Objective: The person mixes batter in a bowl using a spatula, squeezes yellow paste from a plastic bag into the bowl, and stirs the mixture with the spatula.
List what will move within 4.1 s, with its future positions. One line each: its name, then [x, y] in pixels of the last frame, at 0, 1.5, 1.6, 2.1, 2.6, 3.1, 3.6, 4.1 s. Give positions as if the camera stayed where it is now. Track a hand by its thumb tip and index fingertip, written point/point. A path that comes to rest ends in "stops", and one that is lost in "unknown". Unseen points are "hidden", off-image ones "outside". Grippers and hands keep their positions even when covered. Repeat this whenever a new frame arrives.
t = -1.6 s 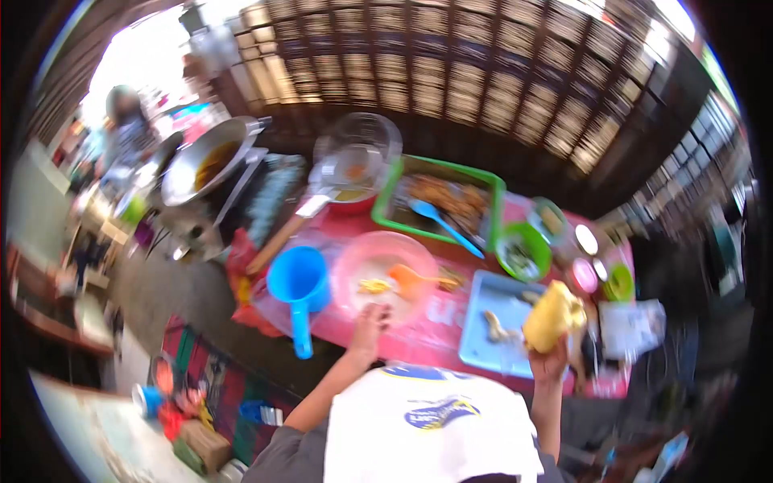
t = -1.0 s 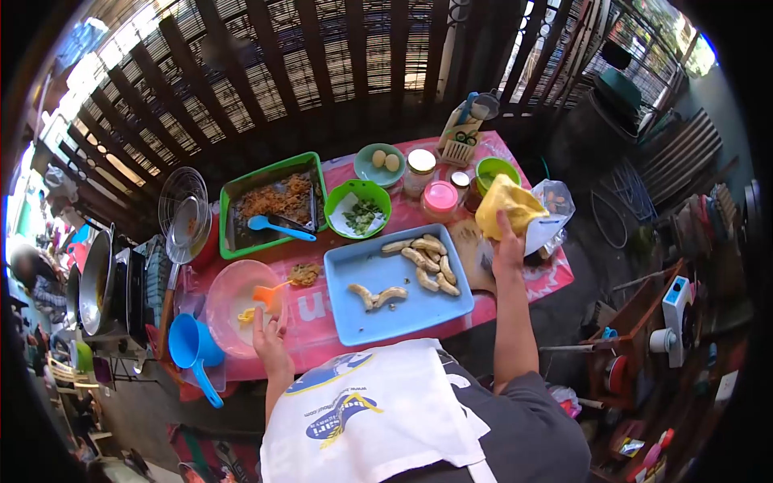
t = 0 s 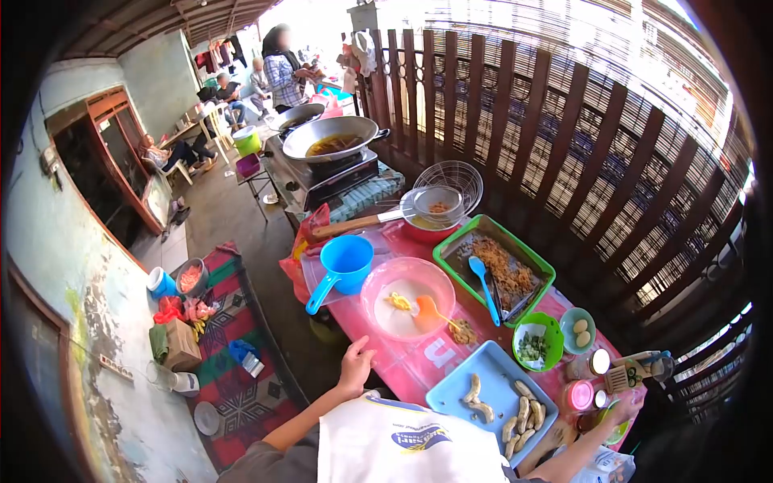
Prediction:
orange spatula: [429, 308] [411, 316] [417, 321] [416, 315] [405, 317] [425, 315] [410, 323] [411, 299]
left hand: [373, 351]/[367, 338] [353, 324]/[360, 324] [356, 323]/[362, 322] [366, 323]/[367, 310] stops
right hand: [635, 395]/[640, 395] [411, 319]/[412, 315] [418, 319]/[417, 315] [421, 311]/[419, 307] [410, 318]/[406, 314] [426, 313]/[421, 307] [419, 315]/[412, 312] [415, 298]/[412, 294]

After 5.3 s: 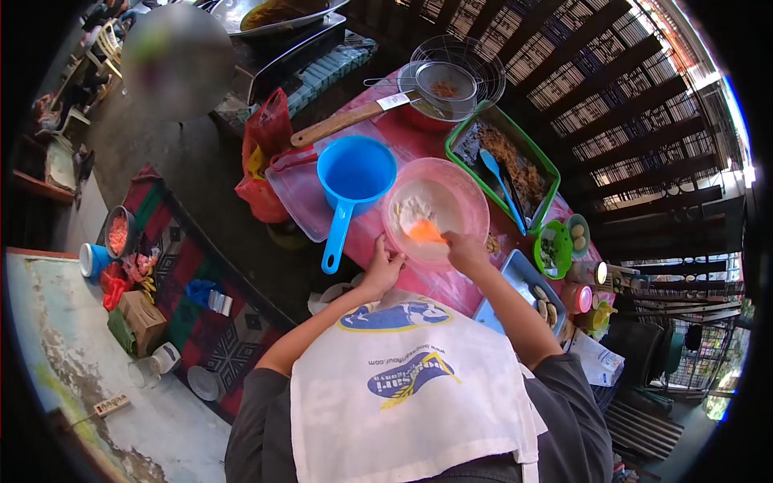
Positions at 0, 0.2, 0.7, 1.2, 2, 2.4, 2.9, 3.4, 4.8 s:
orange spatula: [426, 233] [444, 205] [423, 226] [435, 234] [435, 219] [441, 217] [414, 224] [436, 241] [427, 234]
left hand: [401, 256]/[385, 231] [404, 257]/[382, 226] [402, 255]/[381, 222] [402, 256]/[380, 220] [398, 250]/[377, 216] [400, 248]/[376, 215] [399, 249]/[379, 217] stops
right hand: [453, 244]/[446, 237] [467, 219]/[458, 213] [449, 236]/[445, 232] [460, 235]/[458, 233] [456, 221]/[451, 215] [463, 216]/[458, 213] [439, 233]/[432, 229] [460, 238]/[454, 236] [455, 233]/[448, 229]

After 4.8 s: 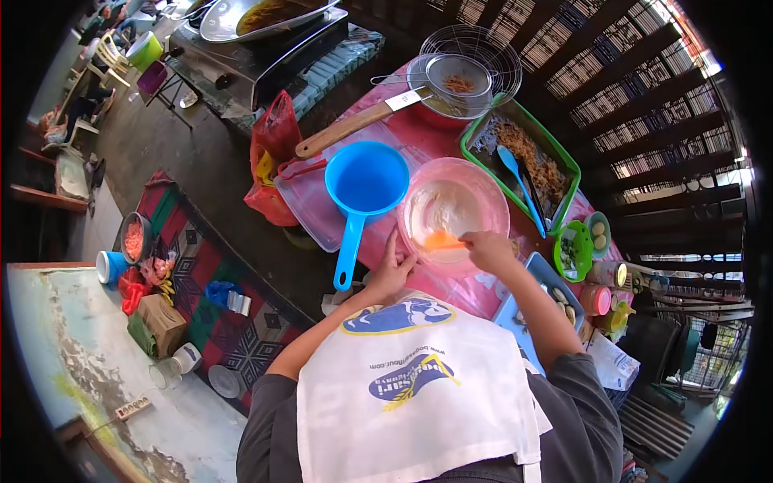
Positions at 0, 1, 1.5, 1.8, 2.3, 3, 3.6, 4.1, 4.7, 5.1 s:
orange spatula: [443, 242] [439, 217] [451, 246] [437, 239] [464, 232] [462, 251] [444, 240] [455, 247] [441, 238] [449, 253]
pink mixing bowl: [454, 216] [454, 216] [455, 217] [457, 221] [456, 221] [465, 232] stops
right hand: [472, 241]/[464, 236] [464, 228]/[463, 224] [479, 245]/[473, 241] [464, 242]/[459, 237] [490, 236]/[482, 230] [487, 251]/[481, 250] [474, 247]/[469, 243] [484, 247]/[474, 244] [470, 247]/[463, 242] [475, 260]/[469, 254]

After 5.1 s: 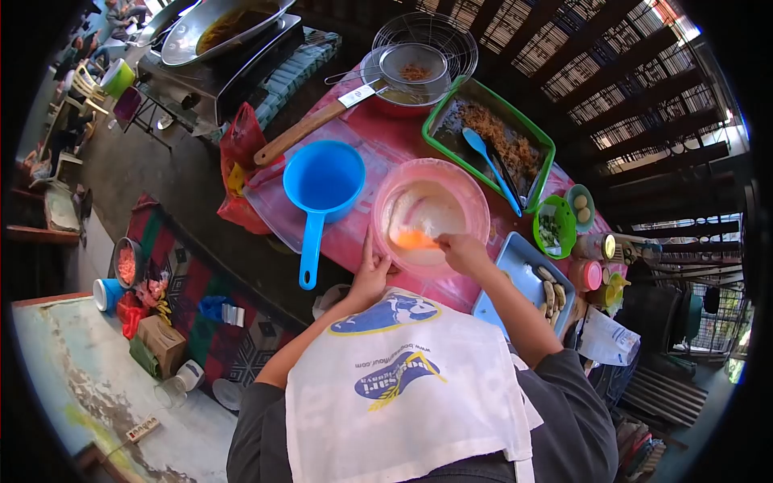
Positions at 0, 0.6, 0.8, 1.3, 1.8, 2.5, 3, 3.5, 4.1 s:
orange spatula: [418, 242] [448, 216] [430, 244] [438, 199] [423, 246] [408, 230] [425, 244] [444, 207] [423, 249]
left hand: [389, 256]/[370, 229] [390, 257]/[369, 229] [390, 255]/[368, 227] [390, 256]/[370, 228] [388, 253]/[368, 223] [386, 251]/[367, 223] [380, 244]/[367, 219] [386, 253]/[368, 227] [377, 244]/[364, 220]
right hand: [445, 246]/[439, 241] [470, 232]/[465, 227] [457, 243]/[451, 239] [461, 209]/[455, 203] [453, 247]/[447, 244] [439, 236]/[434, 230] [452, 240]/[447, 235] [464, 220]/[459, 215] [451, 248]/[443, 242]

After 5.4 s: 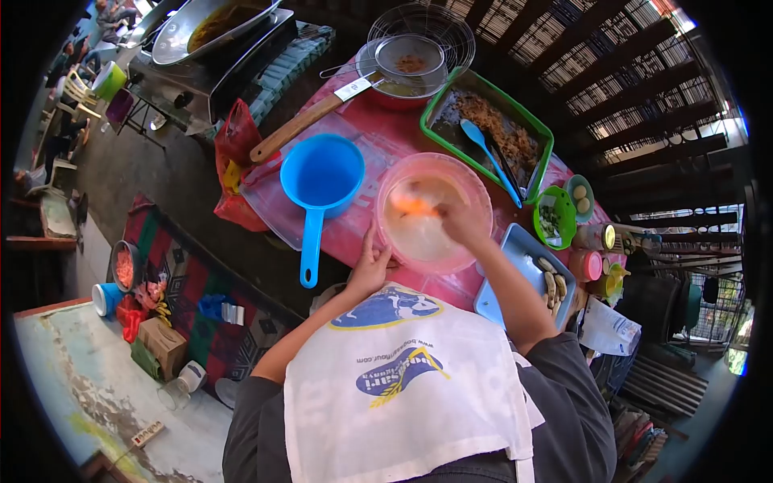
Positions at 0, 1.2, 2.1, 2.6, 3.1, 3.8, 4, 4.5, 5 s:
orange spatula: [418, 208] [421, 243] [454, 204] [424, 231] [439, 215] [449, 210] [425, 231] [441, 216] [425, 199]
right hand: [448, 216]/[442, 213] [449, 242]/[444, 238] [474, 220]/[469, 215] [450, 240]/[446, 234] [468, 223]/[461, 219] [473, 225]/[467, 221] [454, 243]/[446, 235] [467, 219]/[463, 215] [451, 214]/[449, 210]

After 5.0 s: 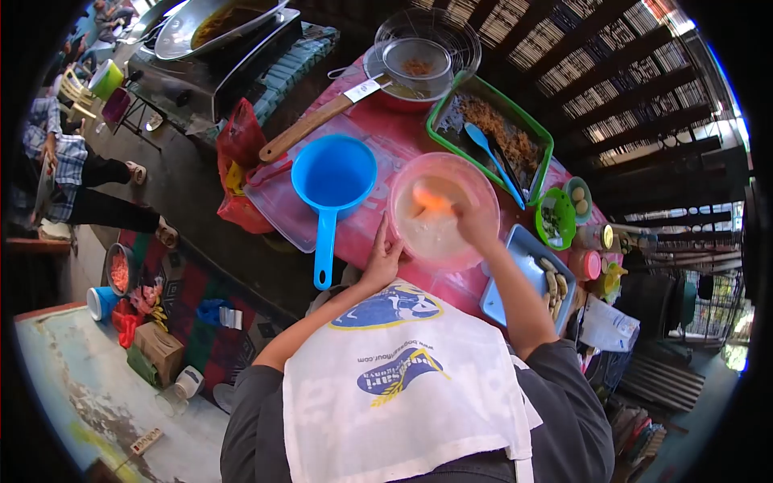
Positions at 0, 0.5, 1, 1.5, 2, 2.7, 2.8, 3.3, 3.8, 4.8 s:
orange spatula: [434, 200] [431, 237] [450, 222] [430, 204] [431, 240] [425, 230] [440, 248] [455, 210] [434, 237] [439, 204]
left hand: [402, 241]/[382, 215] [397, 234]/[381, 210] [403, 246]/[385, 222] [401, 250]/[385, 229] [398, 239]/[387, 219] [396, 231]/[388, 212] [390, 228]/[385, 210] [401, 252]/[387, 233] [393, 237]/[382, 220] [399, 235]/[392, 217]
right hand: [459, 215]/[457, 212] [455, 238]/[450, 234] [477, 218]/[470, 217] [460, 210]/[449, 207] [457, 241]/[450, 237] [456, 232]/[450, 228] [466, 239]/[458, 236] [479, 220]/[472, 216] [464, 238]/[456, 236] [466, 206]/[458, 203]

